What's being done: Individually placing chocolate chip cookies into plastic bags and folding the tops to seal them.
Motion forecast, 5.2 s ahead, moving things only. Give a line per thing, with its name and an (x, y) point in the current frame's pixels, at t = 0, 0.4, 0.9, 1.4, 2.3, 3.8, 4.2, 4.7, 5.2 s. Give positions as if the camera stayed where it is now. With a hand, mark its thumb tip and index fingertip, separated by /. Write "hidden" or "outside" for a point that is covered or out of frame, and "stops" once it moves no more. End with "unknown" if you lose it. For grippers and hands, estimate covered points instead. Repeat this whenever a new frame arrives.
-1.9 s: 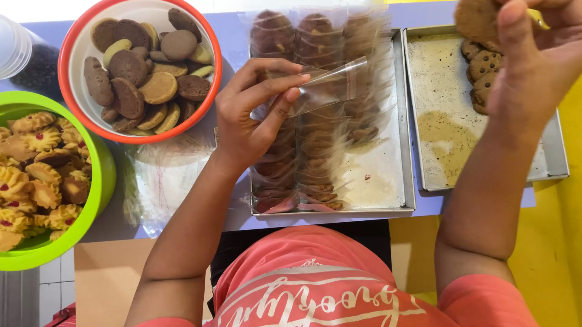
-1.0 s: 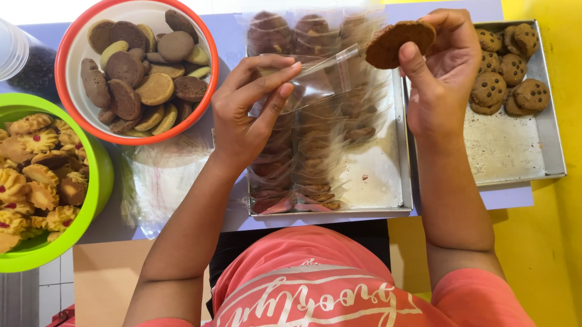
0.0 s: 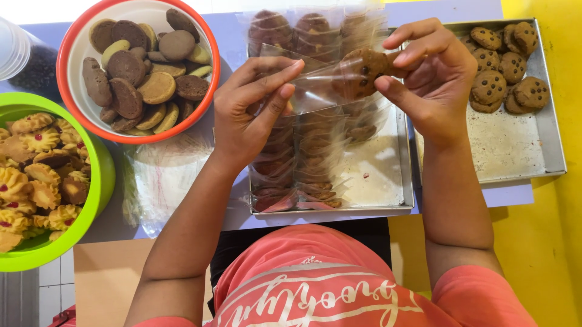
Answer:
chocolate chip cookie: (362, 73) (368, 74) (360, 82) (363, 79) (334, 97) (336, 145) (334, 142) (339, 145) (339, 149)
small clear plastic bag: (323, 87) (324, 87) (326, 94) (326, 95) (329, 106) (317, 117) (316, 116) (314, 116) (308, 111)
left hand: (289, 87)/(298, 68) (287, 86)/(295, 64) (297, 94)/(303, 67) (306, 101)/(306, 66) (318, 109)/(315, 70) (307, 104)/(284, 111) (315, 115)/(284, 124) (282, 135)/(316, 82) (295, 135)/(316, 75)
right hand: (380, 78)/(403, 62) (385, 77)/(420, 40) (374, 83)/(403, 36) (378, 78)/(410, 30) (350, 96)/(369, 53) (338, 135)/(320, 98) (339, 133)/(320, 98) (344, 135)/(325, 97) (345, 141)/(324, 102)

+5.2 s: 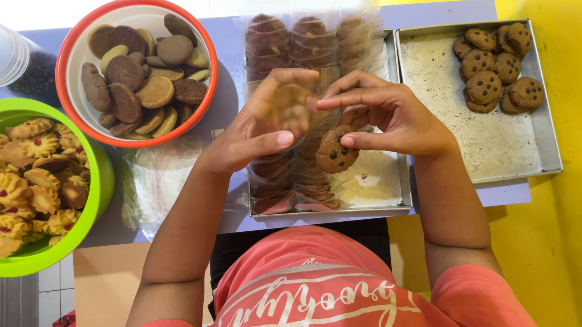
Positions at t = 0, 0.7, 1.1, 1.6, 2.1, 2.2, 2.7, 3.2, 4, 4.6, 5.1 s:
chocolate chip cookie: (336, 151) (340, 151) (336, 153) (335, 152) (334, 154) (333, 154) (338, 156) (372, 82) (331, 106) (327, 102) (315, 106)
small clear plastic bag: (305, 114) (305, 117) (315, 119) (311, 122) (311, 123) (311, 123) (309, 119) (311, 99) (317, 116) (309, 108) (305, 107)
left hand: (292, 137)/(312, 78) (272, 119)/(317, 83) (299, 104)/(279, 109) (313, 112)/(317, 100) (305, 104)/(319, 104) (306, 103)/(315, 105) (311, 113)/(303, 117) (298, 115)/(288, 106) (314, 121)/(314, 99) (321, 121)/(305, 80) (315, 114)/(295, 70)
right hand: (342, 143)/(320, 105) (344, 144)/(323, 108) (339, 147)/(317, 112) (339, 145)/(318, 109) (338, 147)/(315, 111) (338, 148)/(314, 110) (342, 149)/(317, 113) (388, 70)/(398, 30) (348, 100)/(357, 66) (338, 106)/(356, 72) (335, 108)/(354, 74)

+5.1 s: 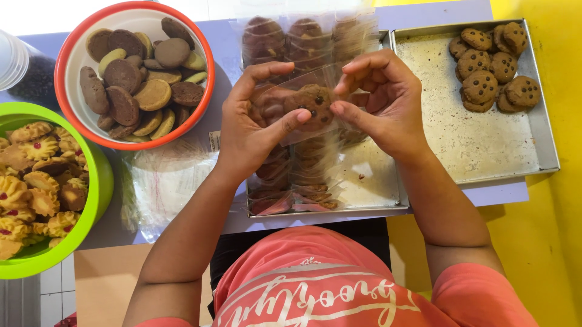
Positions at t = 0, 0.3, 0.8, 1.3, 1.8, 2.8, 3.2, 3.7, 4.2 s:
chocolate chip cookie: (309, 106) (303, 110) (293, 111) (314, 110) (323, 103) (356, 139) stops
small clear plastic bag: (300, 107) (301, 108) (302, 108) (316, 109) (325, 104) (356, 135) stops
left hand: (310, 114)/(290, 71) (312, 119)/(291, 75) (308, 119)/(287, 81) (303, 109)/(301, 107) (300, 104)/(308, 93) (203, 163)/(194, 150) (201, 188)/(175, 168) (198, 183)/(152, 166) (193, 181)/(161, 168)
right hand: (330, 108)/(349, 74) (333, 107)/(341, 82) (321, 119)/(335, 98) (328, 123)/(335, 94) (344, 94)/(350, 93) (362, 144)/(376, 119) (394, 100)/(433, 60) (377, 47)/(402, 11) (382, 49)/(409, 15)

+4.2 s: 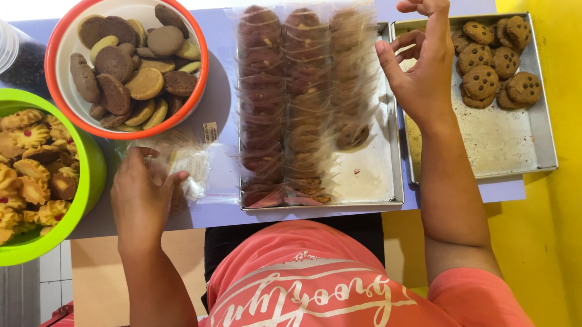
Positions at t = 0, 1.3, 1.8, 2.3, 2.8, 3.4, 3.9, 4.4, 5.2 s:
small clear plastic bag: hidden hidden hidden hidden hidden (171, 186) (202, 144) (313, 85) (304, 118)
left hand: (185, 173)/(153, 160) (138, 167)/(139, 155) (200, 179)/(176, 148) (201, 178)/(176, 156) (179, 175)/(174, 164) (153, 174)/(150, 183) (206, 144)/(200, 144) (295, 67)/(287, 72) (312, 94)/(299, 101)
right hand: (380, 41)/(408, 5) (380, 42)/(407, 8) (378, 43)/(404, 10) (376, 44)/(403, 10) (377, 46)/(402, 11) (376, 46)/(402, 12) (390, 29)/(411, 12) (329, 57)/(337, 52) (316, 89)/(321, 82)

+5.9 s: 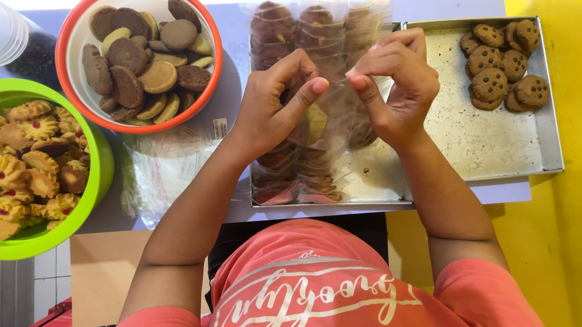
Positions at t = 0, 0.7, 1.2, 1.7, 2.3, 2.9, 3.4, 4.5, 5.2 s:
chocolate chip cookie: (489, 84) (489, 84) (489, 84) (489, 84) (489, 84) (489, 85) (488, 85) (375, 51) (370, 51)
small clear plastic bag: (327, 111) (328, 103) (329, 75) (345, 61) (351, 63) (347, 55) (334, 51) (343, 44) (348, 56)
left hand: (325, 81)/(306, 93) (329, 94)/(320, 49) (320, 76)/(299, 42) (314, 74)/(326, 32) (319, 80)/(324, 26) (316, 65)/(324, 53) (301, 51)/(316, 43) (311, 61)/(316, 33) (331, 84)/(335, 46)
right hand: (353, 75)/(353, 79) (329, 99)/(346, 94) (355, 79)/(332, 74) (373, 77)/(326, 69) (371, 77)/(328, 69) (442, 52)/(415, 41) (478, 85)/(511, 64) (386, 47)/(389, 27) (388, 58)/(384, 30)

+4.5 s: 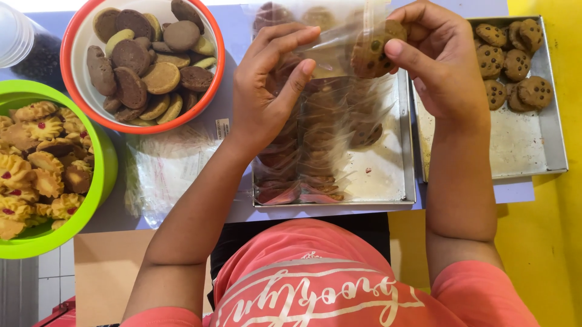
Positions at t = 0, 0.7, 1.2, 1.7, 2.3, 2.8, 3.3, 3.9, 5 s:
chocolate chip cookie: (376, 50) (372, 50) (382, 50) (356, 72) (344, 73) (337, 82) (337, 82) (324, 83) (368, 143)
small clear plastic bag: (344, 44) (349, 56) (343, 57) (348, 62) (346, 66) (347, 76) (349, 85) (343, 86) (367, 145)
left hand: (312, 60)/(317, 33) (332, 84)/(335, 46) (326, 85)/(333, 46) (336, 90)/(338, 45) (344, 98)/(337, 38) (346, 110)/(345, 45) (340, 103)/(329, 34) (341, 105)/(318, 74) (282, 41)/(287, 31)
right hand: (386, 46)/(389, 27) (389, 57)/(385, 29) (396, 51)/(398, 23) (377, 72)/(373, 43) (368, 76)/(361, 52) (362, 87)/(356, 72) (353, 93)/(363, 71) (389, 119)/(348, 60) (381, 132)/(379, 133)

